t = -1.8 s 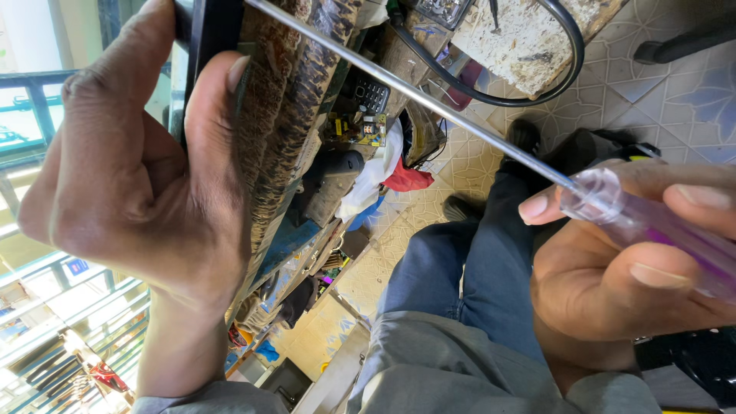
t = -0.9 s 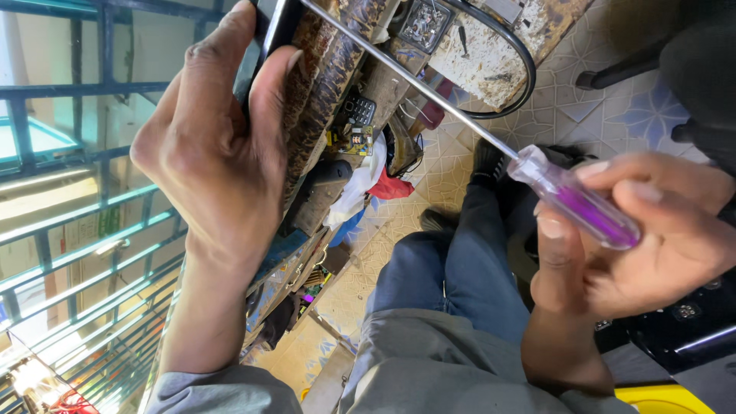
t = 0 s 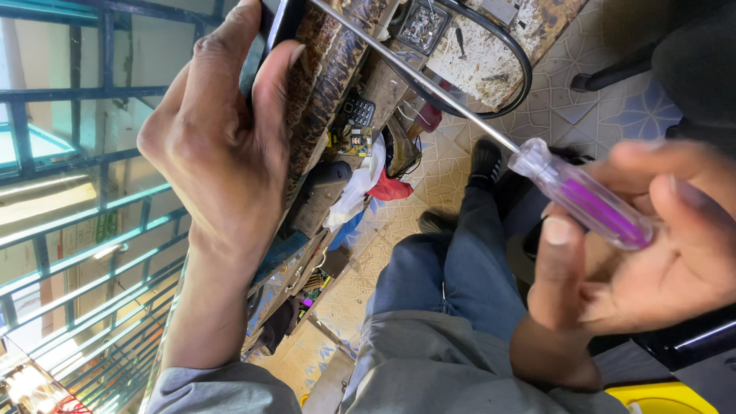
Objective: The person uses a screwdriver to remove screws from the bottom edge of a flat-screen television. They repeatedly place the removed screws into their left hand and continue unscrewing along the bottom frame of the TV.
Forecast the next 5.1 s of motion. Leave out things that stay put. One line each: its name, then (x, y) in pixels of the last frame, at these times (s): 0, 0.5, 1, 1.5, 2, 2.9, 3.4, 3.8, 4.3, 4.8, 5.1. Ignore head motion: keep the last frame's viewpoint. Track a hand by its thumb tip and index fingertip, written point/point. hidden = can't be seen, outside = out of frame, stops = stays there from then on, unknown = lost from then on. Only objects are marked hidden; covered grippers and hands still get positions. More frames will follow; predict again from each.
purple-handled screwdriver: (504, 140) (504, 139) (511, 132) (504, 135) (508, 127) (508, 131) (509, 129) (508, 127) (509, 125) (511, 136) (565, 161)
black flat-screen television: (109, 184) (113, 186) (110, 187) (105, 188) (100, 194) (96, 198) (88, 203) (87, 206) (87, 211) (79, 224) outside
left hand: (290, 51)/(253, 13) (290, 49)/(255, 6) (290, 49)/(254, 6) (287, 48)/(253, 6) (287, 50)/(253, 8) (286, 52)/(255, 6) (285, 49)/(255, 4) (284, 51)/(255, 6) (283, 53)/(256, 9) (280, 57)/(249, 11) (355, 190)/(375, 195)
right hand: (567, 217)/(690, 182) (576, 209)/(657, 195) (607, 214)/(660, 169) (606, 211)/(600, 158) (617, 204)/(609, 141) (545, 215)/(643, 140) (563, 211)/(668, 164) (555, 208)/(615, 141) (598, 191)/(590, 145) (612, 207)/(600, 158) (695, 264)/(668, 206)

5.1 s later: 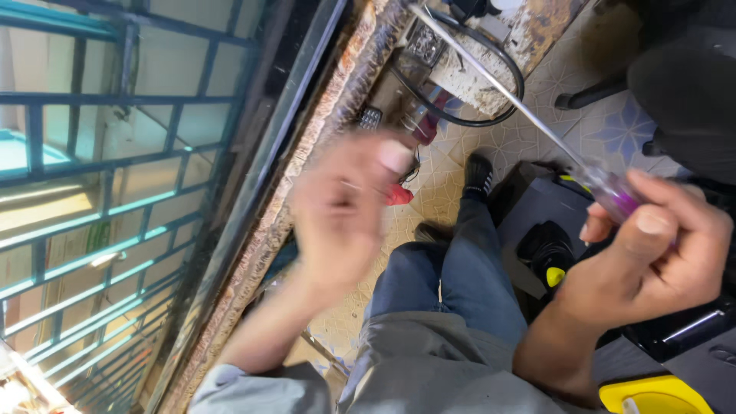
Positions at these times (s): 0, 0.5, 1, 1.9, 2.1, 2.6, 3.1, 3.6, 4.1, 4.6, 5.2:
purple-handled screwdriver: (558, 141) outside outside outside outside outside outside outside outside outside outside
small metal screws: hidden (352, 379) outside outside outside outside outside hidden hidden hidden hidden
left hand: (390, 157)/(403, 167) (335, 353)/(371, 343) outside outside outside outside outside outside outside outside outside
right hand: (662, 209)/(641, 177) outside outside outside outside outside outside outside outside outside outside

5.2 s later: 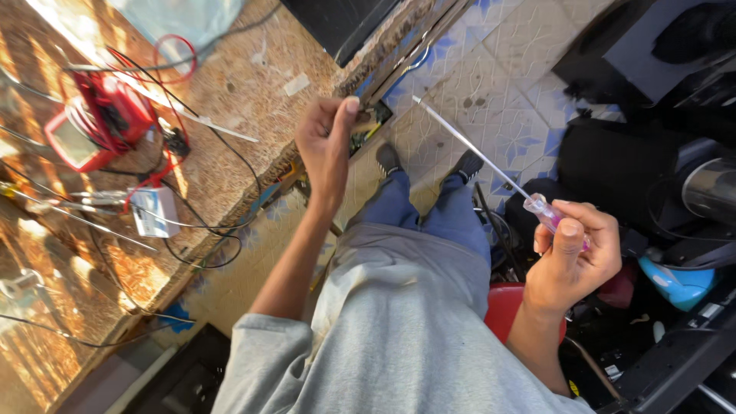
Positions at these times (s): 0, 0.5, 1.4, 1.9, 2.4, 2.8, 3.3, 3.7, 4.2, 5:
purple-handled screwdriver: (517, 189) (470, 143) (437, 142) (428, 140) (429, 139) (428, 140) (428, 142) (428, 138) (426, 141) (418, 136)
black flat-screen television: (342, 23) (342, 23) (342, 64) (340, 63) (340, 61) (342, 58) (350, 43) (336, 1) outside outside
left hand: (351, 100)/(352, 118) (353, 89)/(330, 75) (338, 77)/(331, 72) (334, 76)/(322, 80) (334, 78)/(325, 80) (336, 77)/(324, 80) (330, 73)/(325, 81) (322, 55)/(308, 85) (319, 57)/(297, 93) (310, 55)/(289, 89)
right hand: (574, 222)/(559, 208) (506, 166)/(508, 164) (477, 154)/(475, 153) (463, 151)/(466, 150) (466, 152)/(467, 150) (462, 154)/(463, 150) (457, 167)/(466, 157) (440, 167)/(470, 156) (451, 164)/(448, 162) (452, 161)/(453, 147)

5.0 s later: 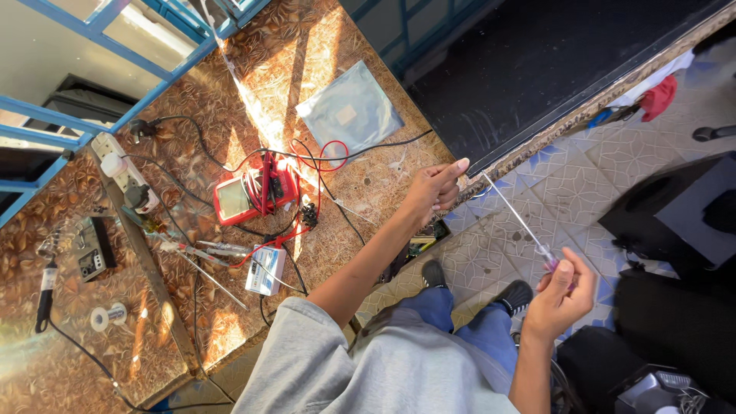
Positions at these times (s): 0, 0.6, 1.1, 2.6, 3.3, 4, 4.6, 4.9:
black flat-screen television: (517, 63) (499, 73) (492, 82) (506, 28) (518, 23) (512, 25) (506, 20) (506, 25)
right hand: (571, 262)/(565, 253) (552, 263)/(592, 251) (549, 263)/(581, 251) (549, 261)/(563, 249) (563, 261)/(561, 251) (551, 262)/(574, 248) (561, 257)/(560, 247) (555, 257)/(570, 245)

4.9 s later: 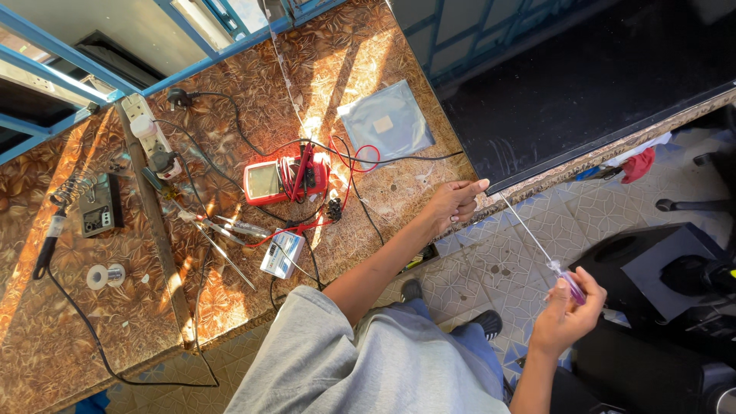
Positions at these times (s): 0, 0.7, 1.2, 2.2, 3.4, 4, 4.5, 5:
black flat-screen television: (558, 75) (561, 56) (562, 51) (561, 48) (571, 50) (575, 49) (575, 55) (567, 59)
right hand: (566, 279)/(578, 271) (560, 278)/(571, 268) (556, 278)/(569, 267) (551, 276)/(561, 267) (554, 272)/(568, 272) (551, 274)/(571, 271) (561, 267)/(563, 269) (550, 269)/(566, 264)

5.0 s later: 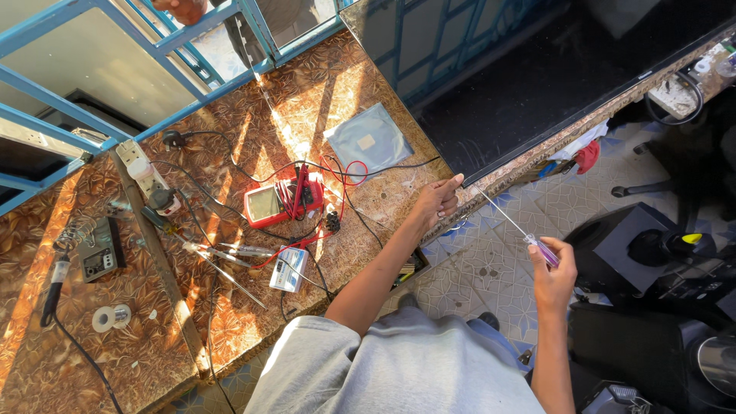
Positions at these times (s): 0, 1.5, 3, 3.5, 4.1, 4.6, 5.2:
purple-handled screwdriver: (521, 231) (578, 278) (659, 310) (654, 306) (671, 310) (690, 307) (630, 253)
black flat-screen television: (512, 67) outside stops
left hand: (462, 178)/(451, 192) (438, 210)/(454, 210) (543, 244)/(560, 240) (542, 249)/(546, 239) (560, 254)/(564, 252) (583, 273)/(583, 275) (537, 235)/(535, 237)
right hand: (530, 245)/(543, 239) (597, 293)/(588, 298) (707, 326)/(700, 324) (700, 320)/(695, 318) (721, 322)/(714, 320) (733, 311)/(733, 312) (659, 264)/(649, 252)

